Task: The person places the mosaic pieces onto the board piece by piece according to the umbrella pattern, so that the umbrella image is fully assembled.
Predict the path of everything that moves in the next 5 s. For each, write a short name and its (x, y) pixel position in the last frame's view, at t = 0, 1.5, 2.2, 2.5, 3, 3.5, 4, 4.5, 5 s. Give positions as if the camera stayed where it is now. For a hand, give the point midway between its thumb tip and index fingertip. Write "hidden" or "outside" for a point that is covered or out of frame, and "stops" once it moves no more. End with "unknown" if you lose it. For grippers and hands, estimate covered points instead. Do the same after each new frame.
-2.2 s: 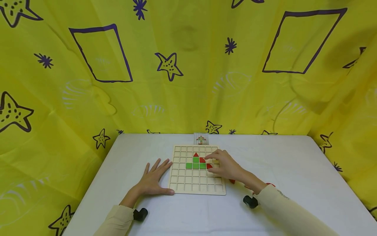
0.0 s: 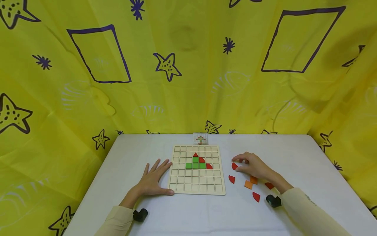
red quarter-circle mosaic piece: (234, 166) (227, 158) (209, 154) (199, 154) (191, 156) (189, 158) stops
right hand: (237, 166) (231, 159) (213, 155) (203, 155) (194, 158) (192, 159) stops

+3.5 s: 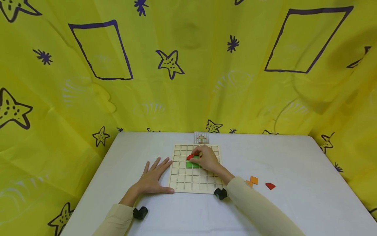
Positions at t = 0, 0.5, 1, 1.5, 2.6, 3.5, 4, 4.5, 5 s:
right hand: (193, 158) (192, 159) (192, 159) (192, 159) (205, 161) (235, 169) (234, 176) (235, 180) (236, 179)

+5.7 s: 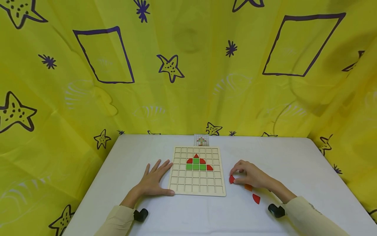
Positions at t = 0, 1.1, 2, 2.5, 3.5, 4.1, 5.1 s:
red quarter-circle mosaic piece: (232, 179) (219, 164) (190, 161) (183, 163) (182, 166) stops
right hand: (235, 180) (222, 164) (193, 162) (186, 165) (185, 168) (185, 167) (196, 165)

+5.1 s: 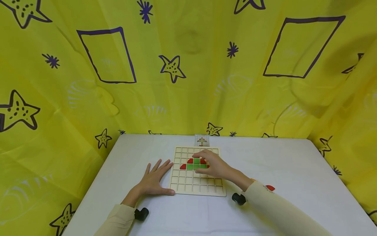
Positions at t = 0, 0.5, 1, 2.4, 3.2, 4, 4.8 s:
orange square mosaic piece: (254, 182) (254, 182) (254, 182) (254, 182) (254, 181) (255, 164) (235, 163)
right hand: (197, 165) (221, 168) (247, 173) (259, 185) (259, 183) (261, 165) (240, 164)

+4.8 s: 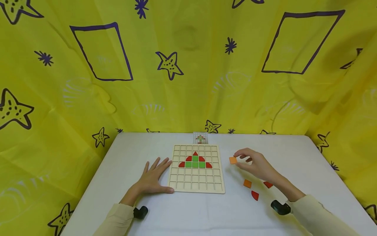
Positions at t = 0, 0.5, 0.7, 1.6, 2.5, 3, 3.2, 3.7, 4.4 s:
orange square mosaic piece: (233, 161) (215, 161) (208, 161) (196, 167) (195, 170) stops
right hand: (238, 161) (220, 162) (212, 162) (200, 169) (199, 172) (199, 172) (199, 171) (202, 168) (231, 175)

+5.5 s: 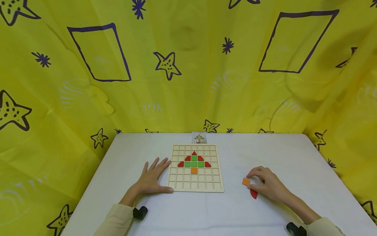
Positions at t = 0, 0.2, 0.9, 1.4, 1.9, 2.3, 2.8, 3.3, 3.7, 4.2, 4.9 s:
orange square mosaic piece: (246, 182) (246, 182) (246, 182) (246, 182) (243, 175) (235, 172) (217, 171) (202, 171) (196, 174) (195, 177) (194, 177)
right hand: (251, 183) (251, 184) (251, 185) (251, 183) (248, 177) (239, 174) (222, 172) (206, 173) (200, 176) (199, 178) (199, 179)

